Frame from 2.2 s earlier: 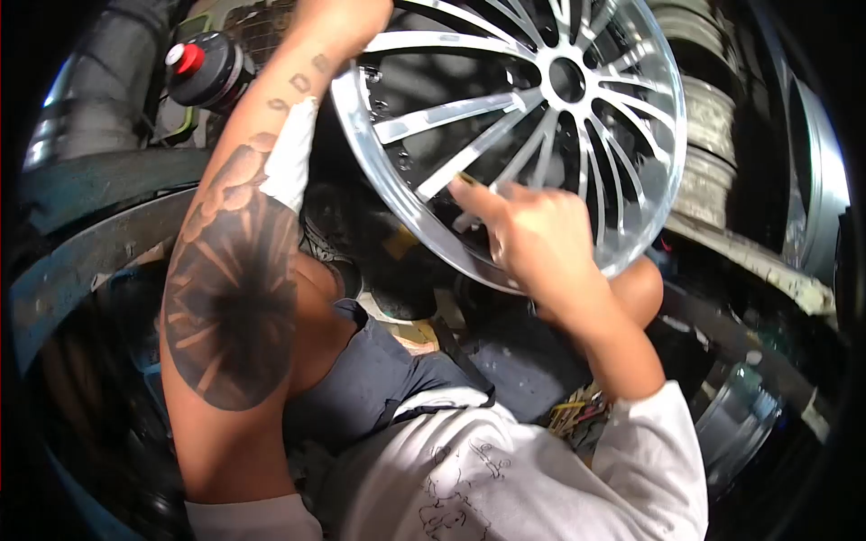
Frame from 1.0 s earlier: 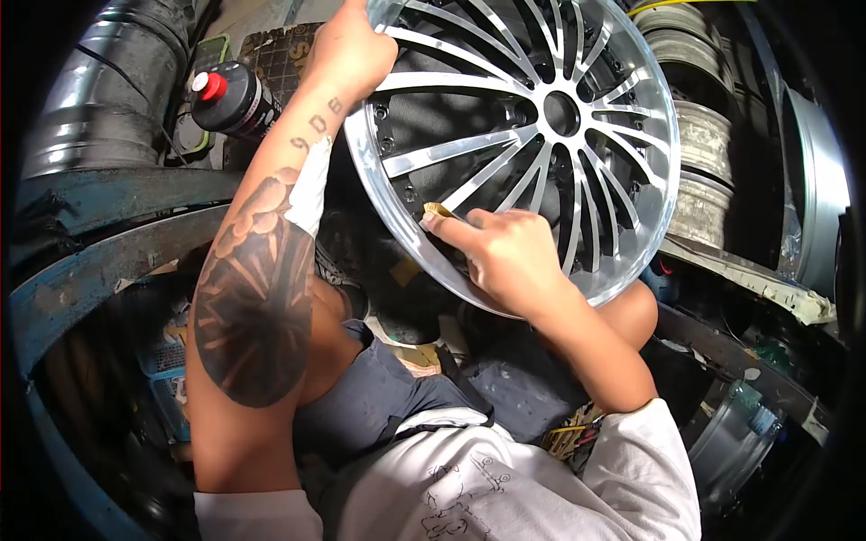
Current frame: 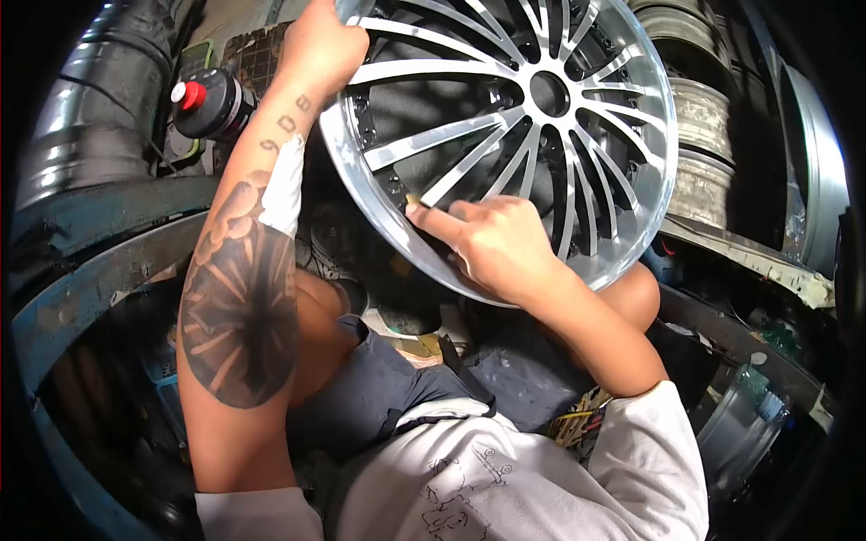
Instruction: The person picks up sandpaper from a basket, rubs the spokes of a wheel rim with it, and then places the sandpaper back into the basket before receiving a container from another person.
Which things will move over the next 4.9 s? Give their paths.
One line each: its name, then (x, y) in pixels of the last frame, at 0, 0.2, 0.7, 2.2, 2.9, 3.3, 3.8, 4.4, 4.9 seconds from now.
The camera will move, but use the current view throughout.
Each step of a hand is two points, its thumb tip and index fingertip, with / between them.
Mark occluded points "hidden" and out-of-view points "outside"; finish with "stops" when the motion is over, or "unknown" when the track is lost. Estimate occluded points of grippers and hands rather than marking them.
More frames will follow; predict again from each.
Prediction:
silver and black spoked wheel rim: (509, 124) (507, 126) (510, 119) (511, 126) (569, 143) (584, 140) (567, 130) (525, 120) (524, 123)
small piece of grey and yellow sandpaper: (414, 202) (425, 210) (434, 206) (551, 120) (657, 232) (684, 179) (542, 225) (471, 213) (433, 209)
left hand: outside (361, 1)/outside (354, 24)/outside (369, 3)/outside outside outside/(356, 2) outside (378, 0)/outside outside
right hand: (454, 238)/(420, 214) (460, 242)/(431, 217) (456, 238)/(430, 208) (544, 159)/(546, 136) (654, 236)/(650, 222) (676, 184)/(677, 172) (542, 237)/(554, 227) (476, 236)/(477, 218) (469, 237)/(449, 218)

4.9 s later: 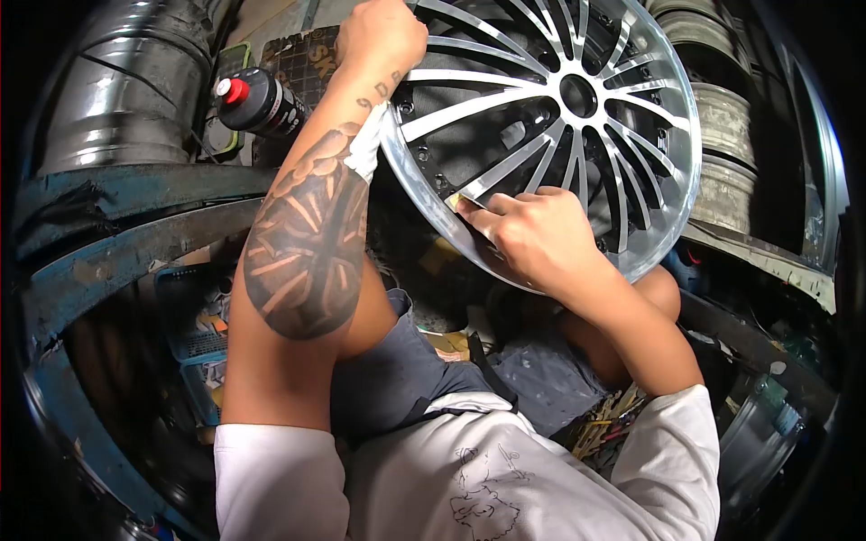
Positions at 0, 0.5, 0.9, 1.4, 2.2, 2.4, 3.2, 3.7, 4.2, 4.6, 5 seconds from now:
silver and black spoked wheel rim: (547, 124) (547, 125) (545, 121) (546, 123) (547, 124) (546, 125) (543, 120) (554, 108) (538, 122) stops
small piece of grey and yellow sandpaper: (460, 202) (477, 201) (486, 207) (468, 195) (482, 208) (494, 200) (548, 159) (586, 166) (612, 193) (500, 210) (477, 195)
left hand: (401, 7)/outside (399, 6)/outside (400, 4)/outside outside (403, 3)/(392, 1) outside/(391, 2) (406, 14)/outside outside (671, 453)/(678, 446) (664, 444)/(663, 429) (717, 415)/(716, 399)
right hand: (493, 228)/(475, 211) (506, 229)/(472, 198) (505, 229)/(483, 207) (499, 233)/(474, 209) (508, 228)/(483, 207) (513, 221)/(486, 195) (547, 199)/(537, 170) (578, 187)/(580, 144) (595, 219)/(580, 189) (510, 227)/(522, 208) (492, 227)/(468, 198)

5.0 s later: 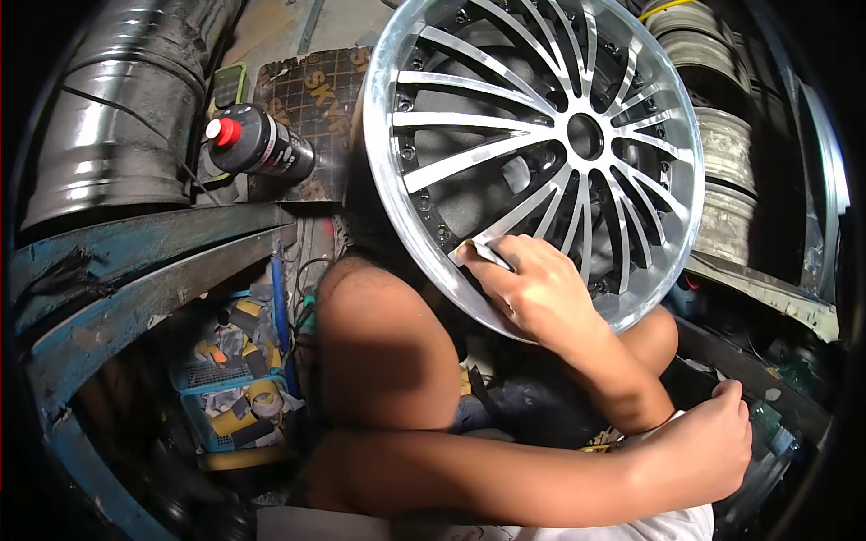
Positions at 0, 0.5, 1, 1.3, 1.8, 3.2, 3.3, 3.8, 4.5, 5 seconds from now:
small piece of grey and yellow sandpaper: (482, 252) (467, 252) (467, 253) (463, 250) (466, 251) (486, 269) (478, 255) (502, 255) (508, 245) (552, 230)
left hand: (708, 457)/(708, 442) (709, 446)/(708, 431) (703, 424)/(700, 409) (705, 423)/(702, 408) (705, 431)/(700, 416) (721, 438)/(717, 429) (720, 443)/(716, 434) (722, 441)/(717, 433) (702, 442)/(696, 429) (698, 424)/(691, 408)
right hand: (496, 284)/(472, 256) (496, 290)/(476, 262) (493, 286)/(459, 251) (495, 288)/(464, 251) (494, 290)/(462, 255) (499, 290)/(485, 277) (505, 291)/(486, 276) (519, 278)/(488, 253) (527, 273)/(495, 247) (521, 268)/(508, 232)

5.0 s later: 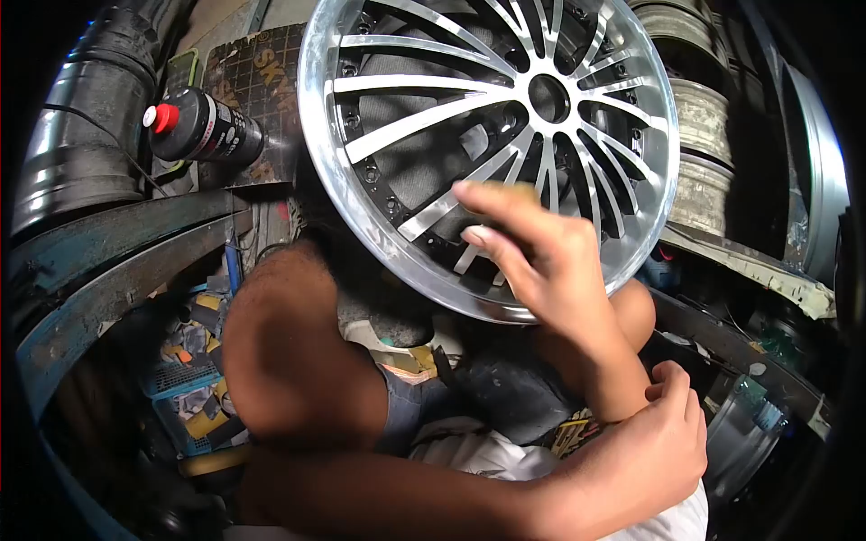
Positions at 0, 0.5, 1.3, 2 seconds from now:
small piece of grey and yellow sandpaper: (511, 195) (493, 218) (446, 216) (454, 222)
left hand: (685, 405)/(676, 388) (680, 413)/(669, 396) (674, 432)/(656, 414) (676, 457)/(653, 433)
right hand: (478, 239)/(461, 199) (478, 234)/(472, 223) (461, 237)/(439, 210) (484, 248)/(447, 216)

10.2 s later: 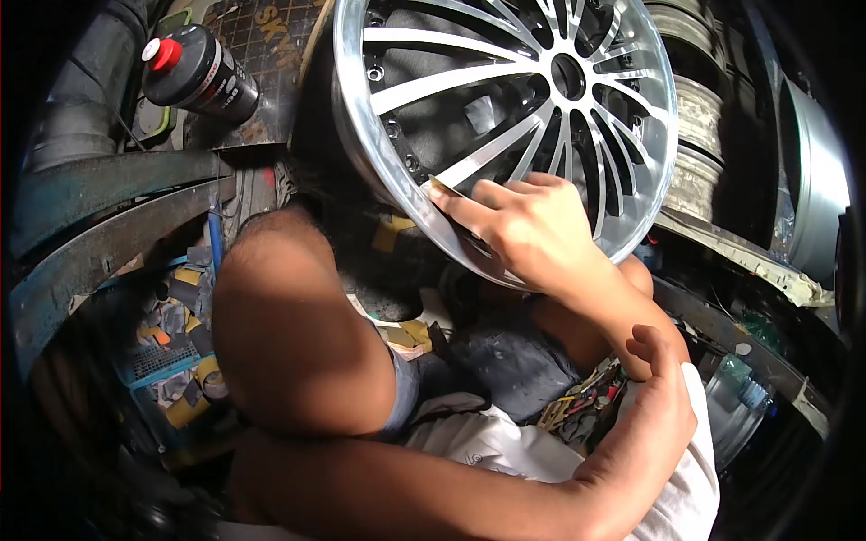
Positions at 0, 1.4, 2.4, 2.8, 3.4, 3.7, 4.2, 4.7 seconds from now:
small piece of grey and yellow sandpaper: (441, 185) (451, 174) (466, 189) (453, 180) (442, 185) (446, 181) (449, 180) (538, 191)
right hand: (476, 223)/(450, 194) (478, 230)/(451, 185) (494, 224)/(455, 190) (497, 223)/(457, 194) (467, 229)/(440, 194) (475, 219)/(441, 190) (489, 225)/(450, 194) (528, 173)/(526, 182)

